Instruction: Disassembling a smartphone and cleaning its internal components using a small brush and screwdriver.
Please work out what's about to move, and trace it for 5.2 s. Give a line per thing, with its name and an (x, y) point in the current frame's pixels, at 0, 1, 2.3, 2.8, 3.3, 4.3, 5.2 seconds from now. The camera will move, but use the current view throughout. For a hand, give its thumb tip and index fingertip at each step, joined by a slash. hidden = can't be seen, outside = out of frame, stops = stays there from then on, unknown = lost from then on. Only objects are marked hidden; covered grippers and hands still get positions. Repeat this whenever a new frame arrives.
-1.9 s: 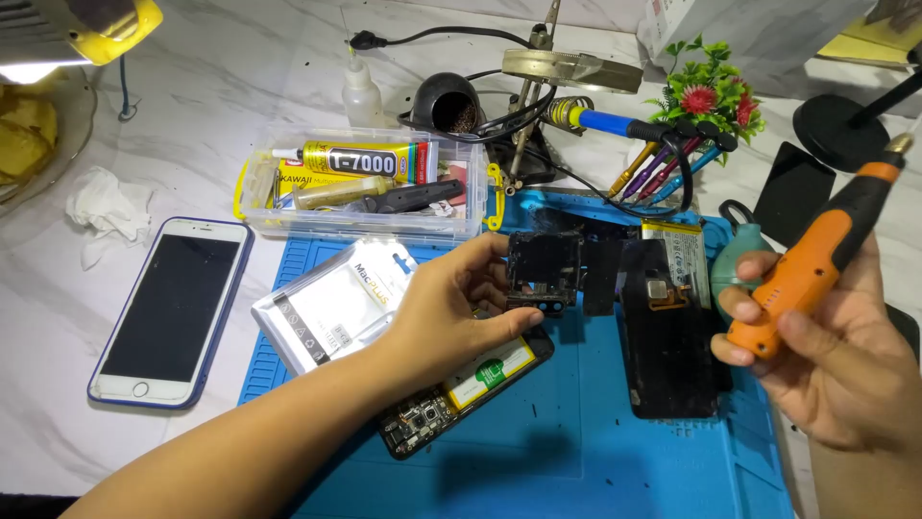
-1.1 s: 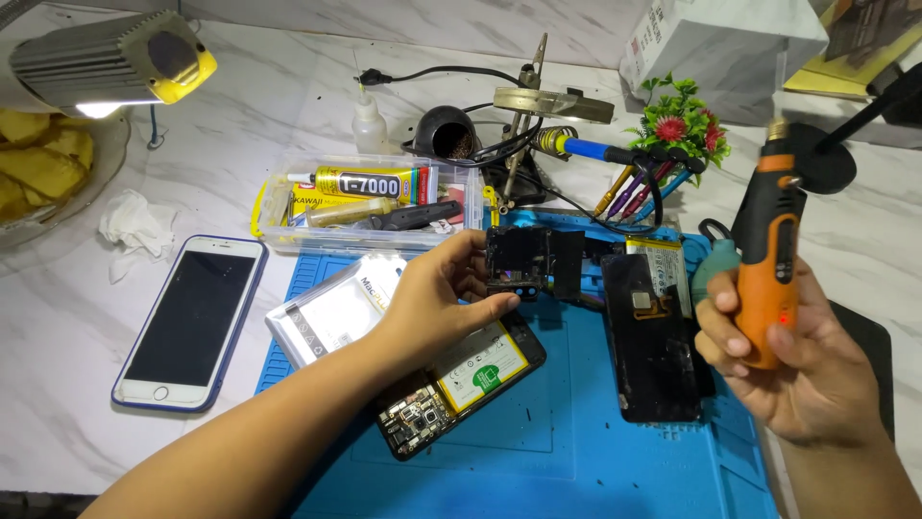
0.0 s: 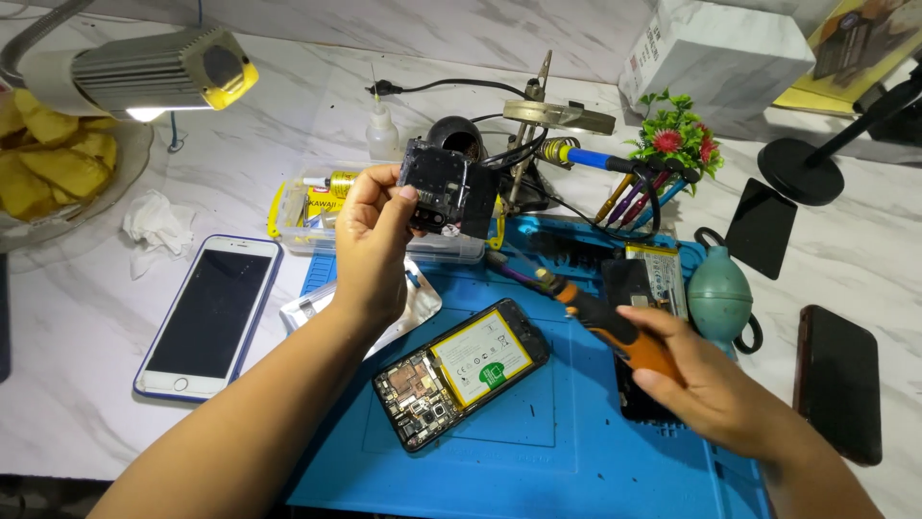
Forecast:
black phone motherboard cover: (441, 189) (476, 215) (507, 214) (490, 203) (520, 219) (522, 217) (545, 237)
orange and black rotary tool: (608, 323) (558, 324) stops
purple and green toothbrush: hidden hidden (554, 277) (573, 259) (584, 268) (595, 270) (584, 280)
left hand: (410, 190)/(413, 175) (461, 221)/(454, 215) (493, 259)/(471, 208) (482, 247)/(458, 200) (496, 263)/(478, 210) (494, 260)/(480, 198) (509, 282)/(501, 225)
right hand: (643, 410)/(631, 311) (567, 306)/(568, 289) (586, 295)/(549, 277) (607, 284)/(576, 262) (610, 286)/(581, 266) (637, 281)/(601, 274) (625, 288)/(581, 284)

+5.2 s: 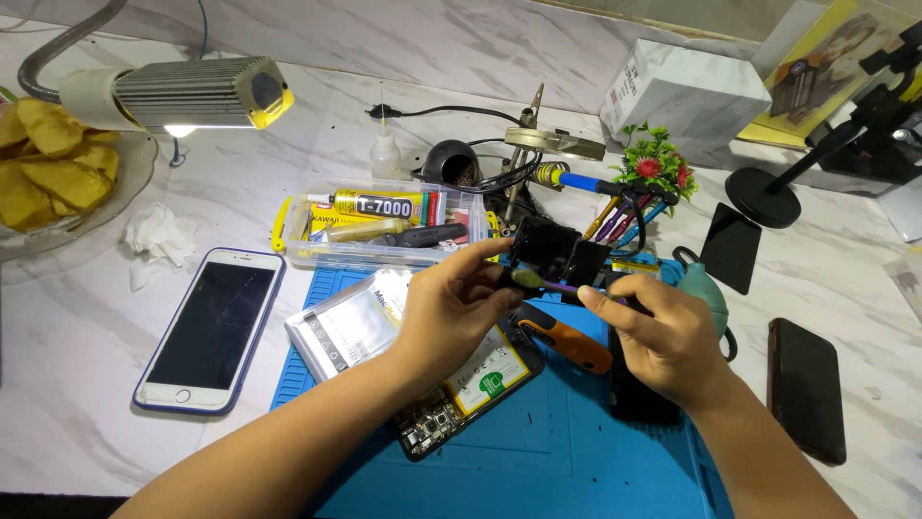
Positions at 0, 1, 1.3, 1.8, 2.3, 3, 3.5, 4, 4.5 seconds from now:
black phone motherboard cover: (547, 252) (522, 229) (534, 243) (551, 261) (537, 303) (526, 353) stops
purple and green toothbrush: (582, 293) (620, 274) (596, 284) (586, 291) (688, 244) (669, 270) (617, 297) (610, 302) (618, 302)
small clear needle-tip bottle: (385, 151) (385, 151) (385, 151) (385, 151) (385, 151) (387, 152) (389, 152) (471, 170) (502, 206)
left hand: (512, 294)/(505, 241) (499, 275)/(487, 223) (507, 286)/(493, 237) (520, 298)/(508, 246) (497, 321)/(517, 276) (430, 198)/(418, 163) (395, 175)/(382, 148) (462, 173)/(495, 155) (479, 195)/(524, 196)
right hand: (619, 300)/(580, 296) (663, 282)/(629, 279) (637, 291)/(598, 289) (623, 297)/(587, 291) (704, 265)/(700, 244) (671, 297)/(678, 267) (626, 321)/(624, 283) (629, 311)/(612, 296) (642, 317)/(619, 302)

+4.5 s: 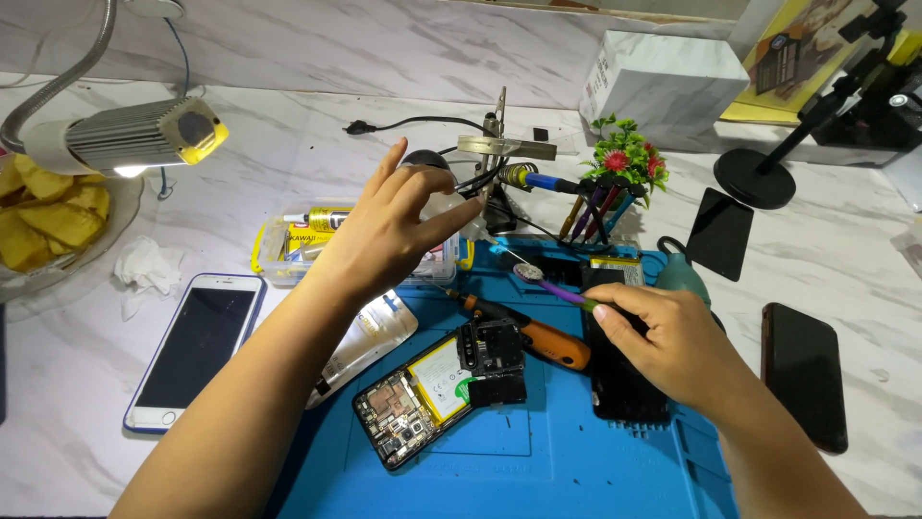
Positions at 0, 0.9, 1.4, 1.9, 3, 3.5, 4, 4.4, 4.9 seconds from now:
black phone motherboard cover: (491, 353) (491, 353) (491, 353) (491, 353) (492, 373) (538, 290) (505, 260) (509, 263) (513, 267)
purple and green toothbrush: (579, 300) (581, 302) (584, 296) (545, 292) (582, 282) (592, 276) (539, 289) (531, 291) (530, 292)
small clear needle-tip bottle: (454, 213) (457, 216) (431, 184) (361, 176) stops
left hand: (434, 203)/(474, 202) (440, 200)/(476, 206) (434, 198)/(445, 162) (371, 191)/(340, 140) (460, 384)/(476, 339) (514, 285)/(507, 271) (487, 279)/(474, 246) (490, 288)/(487, 251) (495, 296)/(489, 259)
right hand: (602, 313)/(582, 300) (600, 308)/(584, 298) (602, 300)/(586, 291) (552, 310)/(544, 306) (580, 299)/(574, 295) (620, 301)/(597, 261) (558, 327)/(542, 278) (549, 331)/(533, 283) (550, 332)/(536, 287)

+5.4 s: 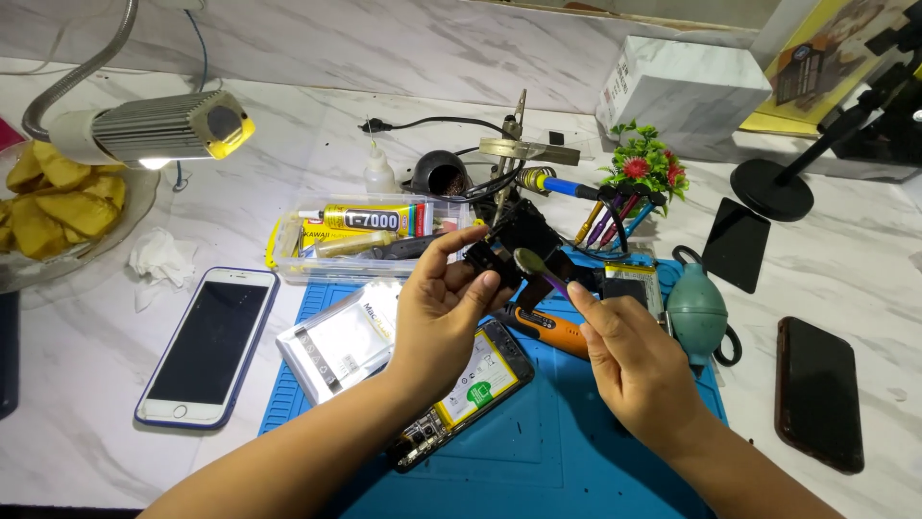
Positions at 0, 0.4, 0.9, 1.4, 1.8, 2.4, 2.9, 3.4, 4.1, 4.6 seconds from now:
black phone motherboard cover: (516, 251) (510, 242) (511, 244) (521, 258) (528, 269) (530, 274) (533, 270) (541, 271) (525, 248) (516, 242)
purple and green toothbrush: (566, 293) (562, 285) (551, 295) (555, 292) (567, 280) (573, 272) (624, 243) (555, 297) (548, 300) (547, 300)
left hand: (495, 276)/(485, 234) (487, 270)/(475, 222) (488, 272)/(475, 223) (499, 283)/(494, 242) (509, 293)/(508, 257) (512, 297)/(512, 258) (504, 288)/(504, 247) (516, 299)/(517, 266) (497, 283)/(495, 250) (490, 274)/(487, 241)
right hand: (587, 331)/(579, 289) (595, 317)/(573, 285) (580, 327)/(560, 294) (588, 319)/(563, 292) (591, 315)/(575, 280) (600, 308)/(581, 271) (642, 283)/(628, 246) (584, 330)/(566, 297) (579, 340)/(556, 301) (579, 342)/(557, 302)

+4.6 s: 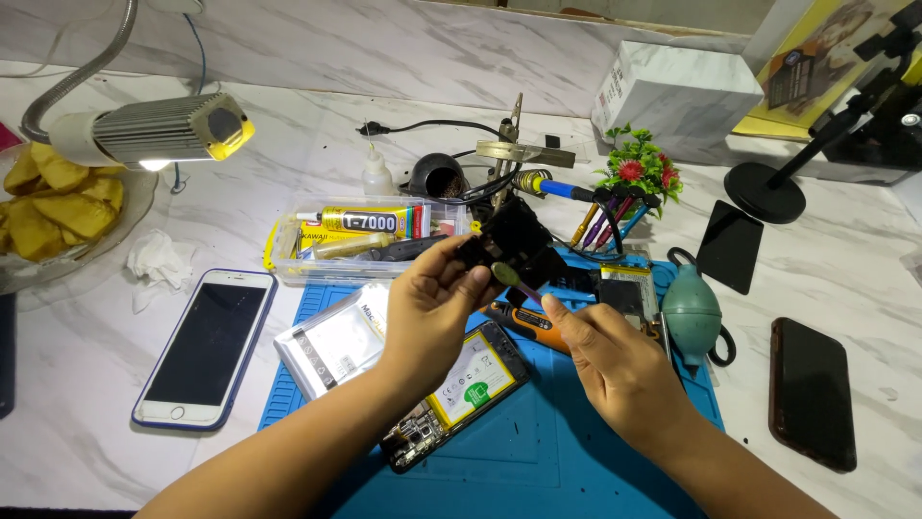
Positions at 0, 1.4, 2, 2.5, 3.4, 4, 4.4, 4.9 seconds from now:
black phone motherboard cover: (511, 242) (474, 232) (463, 245) (451, 236) (456, 240) (479, 245) (500, 279) (504, 277)
purple and green toothbrush: (543, 300) (561, 293) (551, 290) (546, 295) (558, 300) (592, 268) (585, 287) (576, 293)
left hand: (486, 274)/(483, 241) (464, 251)/(449, 244) (494, 276)/(477, 266) (476, 261)/(460, 254) (483, 264)/(469, 255) (501, 279)/(486, 265) (522, 296)/(509, 287) (526, 294)/(517, 298)
right hand: (574, 341)/(552, 302) (580, 331)/(572, 292) (569, 332)/(558, 287) (562, 339)/(552, 293) (573, 338)/(568, 298) (603, 304)/(601, 264) (610, 306)/(587, 287) (602, 305)/(572, 289)

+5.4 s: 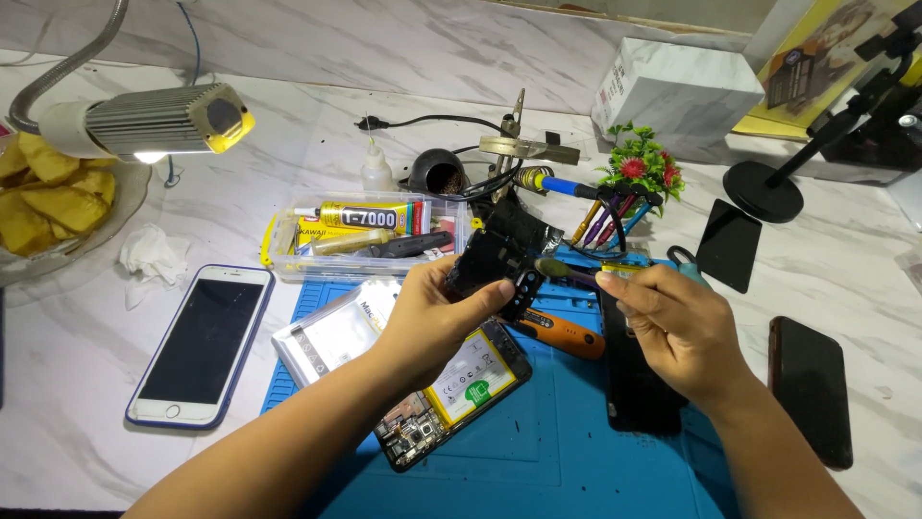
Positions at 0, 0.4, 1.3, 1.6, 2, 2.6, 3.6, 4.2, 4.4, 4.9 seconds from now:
black phone motherboard cover: (498, 264) (505, 268) (517, 293) (534, 303) (536, 287) (545, 294) (542, 293) (538, 291) (538, 294) (542, 297)
purple and green toothbrush: (601, 280) (587, 287) (624, 305) (629, 310) (629, 299) (614, 313) (633, 308) (659, 296) (651, 302) (623, 313)
left hand: (525, 284)/(516, 287) (525, 290)/(514, 292) (528, 315)/(512, 325) (529, 350)/(531, 338) (526, 313)/(521, 325) (529, 317)/(509, 339) (524, 310)/(511, 333) (517, 302)/(514, 322) (517, 303)/(514, 324) (522, 307)/(527, 327)
right hand: (623, 296)/(597, 277) (611, 299)/(584, 285) (637, 311)/(633, 313) (638, 307)/(641, 315) (640, 299)/(644, 305) (620, 315)/(628, 315) (641, 311)/(646, 310) (672, 297)/(674, 301) (665, 304)/(667, 308) (631, 316)/(639, 317)

